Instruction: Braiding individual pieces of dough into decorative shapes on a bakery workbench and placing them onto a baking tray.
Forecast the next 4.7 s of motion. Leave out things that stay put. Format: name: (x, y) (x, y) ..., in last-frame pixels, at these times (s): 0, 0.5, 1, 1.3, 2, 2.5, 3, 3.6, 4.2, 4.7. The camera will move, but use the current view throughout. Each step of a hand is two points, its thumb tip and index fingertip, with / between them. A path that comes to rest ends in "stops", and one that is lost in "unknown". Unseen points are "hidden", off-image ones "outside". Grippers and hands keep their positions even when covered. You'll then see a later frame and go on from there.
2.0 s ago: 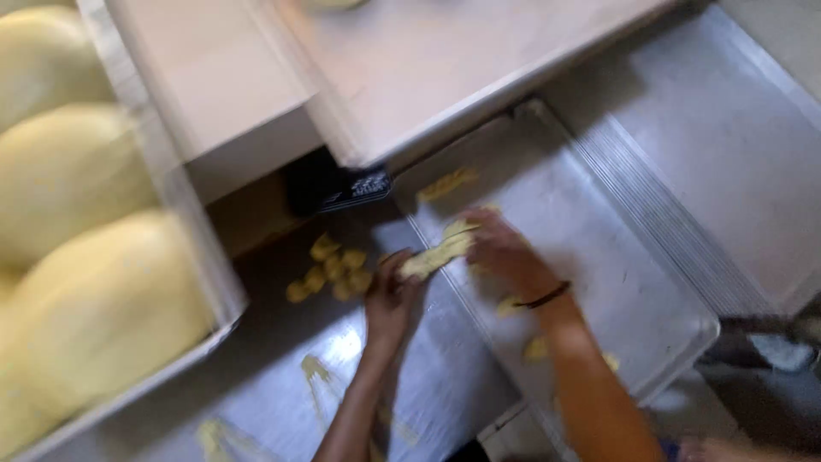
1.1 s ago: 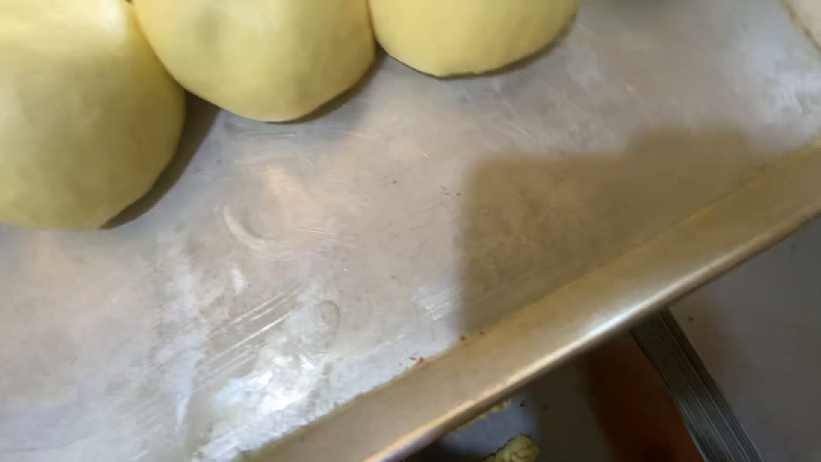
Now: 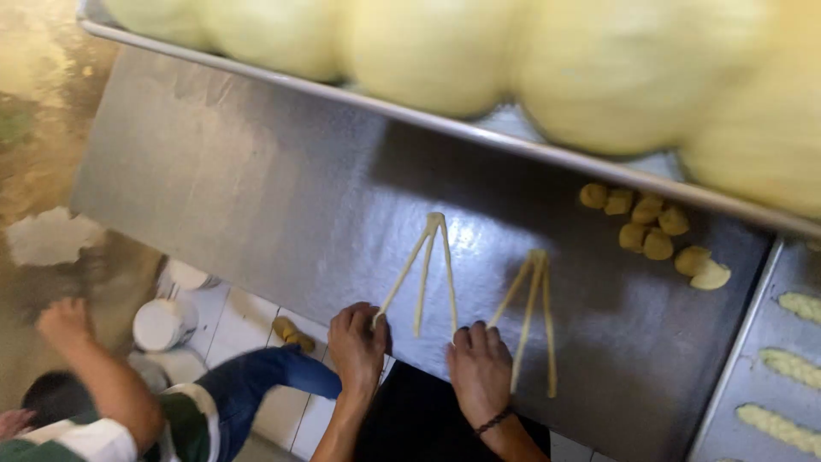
three-strand dough braid: (427, 267) (405, 250) (415, 233) (409, 231) (410, 236) (411, 246) (409, 246) (411, 248) (400, 252) (419, 243)
three-strand dough braid: (531, 308) (531, 308) (531, 308) (531, 308) (531, 308) (531, 308) (531, 308) (531, 308) (513, 286) (515, 303)
left hand: (378, 317)/(369, 308) (357, 252)/(350, 233) (358, 249)/(350, 233) (372, 227)/(367, 213) (388, 249)/(384, 239) (382, 265)/(381, 257) (414, 321)/(420, 294) (418, 303)/(420, 287) (419, 300)/(409, 290) (411, 274)/(401, 282)
right hand: (445, 351)/(461, 343) (412, 325)/(433, 313) (445, 262)/(455, 252) (444, 276)/(456, 248) (440, 278)/(449, 259) (383, 287)/(392, 274) (423, 296)/(418, 276) (424, 290)/(421, 278) (483, 315)/(470, 298) (511, 286)/(502, 273)

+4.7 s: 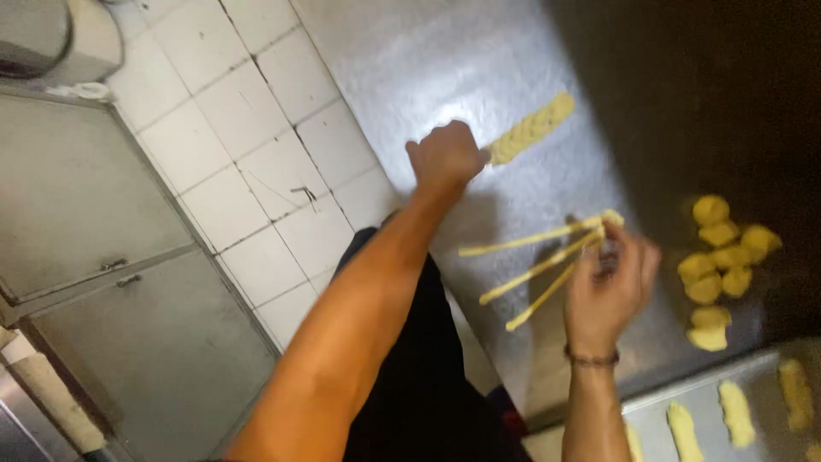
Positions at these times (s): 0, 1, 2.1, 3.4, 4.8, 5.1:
three-strand dough braid: (530, 128) (530, 166) (727, 461) stops
three-strand dough braid: (558, 257) (548, 290) (548, 290) (544, 260) (580, 244) (585, 245)
left hand: (481, 151)/(462, 150) (493, 188)/(490, 154) outside (487, 261)/(490, 249) (503, 249)/(534, 225) (565, 210)/(575, 198)
right hand: (595, 245)/(606, 228) (577, 141)/(572, 131) outside (509, 323)/(518, 325) (598, 307)/(609, 311) (519, 241)/(562, 249)

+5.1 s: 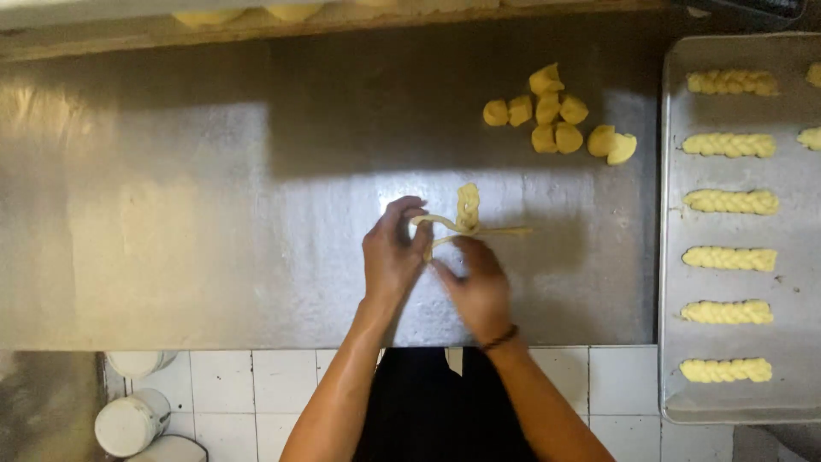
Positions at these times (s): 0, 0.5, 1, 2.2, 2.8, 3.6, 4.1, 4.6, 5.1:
three-strand dough braid: (467, 218) (465, 217) (466, 224) (466, 228) (474, 228) (456, 236) (785, 238) outside outside
left hand: (423, 228)/(418, 215) (430, 254)/(422, 251) (502, 302)/(503, 275) (460, 274)/(461, 271) (479, 278)/(472, 275) (461, 268)/(448, 261) (746, 244)/(735, 191) outside outside
right hand: (432, 274)/(452, 247) (460, 260)/(468, 255) (501, 258)/(503, 251) (479, 290)/(473, 281) (588, 302)/(579, 283) (465, 225)/(469, 211) outside outside outside

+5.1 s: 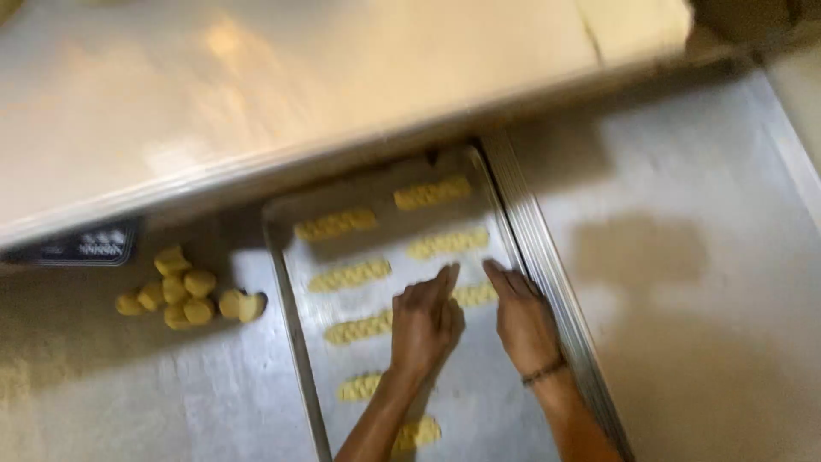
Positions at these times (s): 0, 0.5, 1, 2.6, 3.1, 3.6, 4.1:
three-strand dough braid: (473, 295) (449, 311) stops
small yellow dough piece: (251, 307) (251, 307) (251, 307) (178, 455) (163, 441) outside outside
left hand: (445, 305)/(447, 268) (433, 233)/(432, 224) (371, 314)/(376, 295) (128, 405)/(133, 376) (116, 451)/(126, 406) outside outside/(149, 428)
right hand: (511, 293)/(492, 261) (492, 219)/(491, 209) (464, 310)/(468, 284) (161, 456)/(162, 417) (188, 450)/(175, 403) outside/(171, 458) outside

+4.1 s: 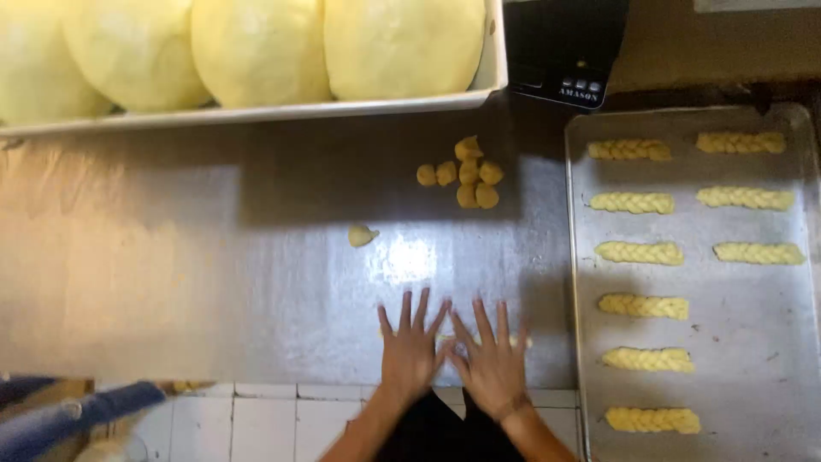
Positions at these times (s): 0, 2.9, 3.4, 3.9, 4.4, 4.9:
small yellow dough piece: (472, 341) (286, 301) stops
small yellow dough piece: (362, 235) hidden hidden (415, 287) (326, 304) (339, 309)
small yellow dough piece: (446, 173) (446, 173) (446, 173) (446, 173) (446, 173) (452, 250)
small yellow dough piece: (426, 175) (426, 175) (426, 175) (426, 175) (426, 175) (433, 250)
left hand: (458, 322)/(444, 280) (416, 282)/(418, 250) (419, 278)/(415, 244) (363, 316)/(366, 281) (369, 371)/(356, 348) (354, 400)/(356, 376)
right hand: (444, 353)/(452, 312) (390, 308)/(399, 290) (411, 304)/(422, 269) (470, 282)/(470, 274) (315, 260)/(303, 248) (399, 186)/(401, 153)

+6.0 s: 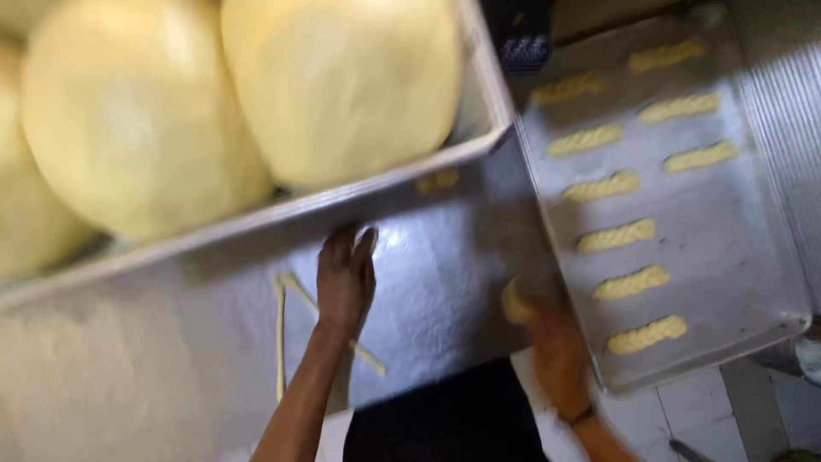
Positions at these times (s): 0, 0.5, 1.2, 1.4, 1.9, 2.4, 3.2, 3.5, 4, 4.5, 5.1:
small yellow dough piece: (517, 304) (465, 339) (457, 286) (459, 276) (464, 331) (460, 295) (272, 351) (291, 343) (300, 337) stops
small yellow dough piece: (404, 285) (364, 243) (364, 243) (364, 243) (364, 243) (364, 243) (364, 243) (364, 243) (394, 287) (446, 299) (462, 257)
left hand: (371, 267)/(368, 233) (345, 297)/(313, 269) (435, 290)/(425, 245) (429, 297)/(432, 266) (458, 336)/(437, 296) (454, 292)/(439, 255) (310, 403)/(284, 390) (332, 417)/(318, 398) (323, 419)/(300, 403) (339, 357)/(324, 337) (423, 277)/(431, 253)
right hand: (525, 329)/(527, 310) (424, 331)/(445, 283) (447, 222)/(467, 177) (495, 285)/(486, 255) (454, 337)/(464, 291) (449, 292)/(448, 252) (281, 297)/(272, 295) (285, 283)/(271, 275) (396, 290)/(391, 272) (427, 314)/(451, 271) (499, 278)/(491, 251)

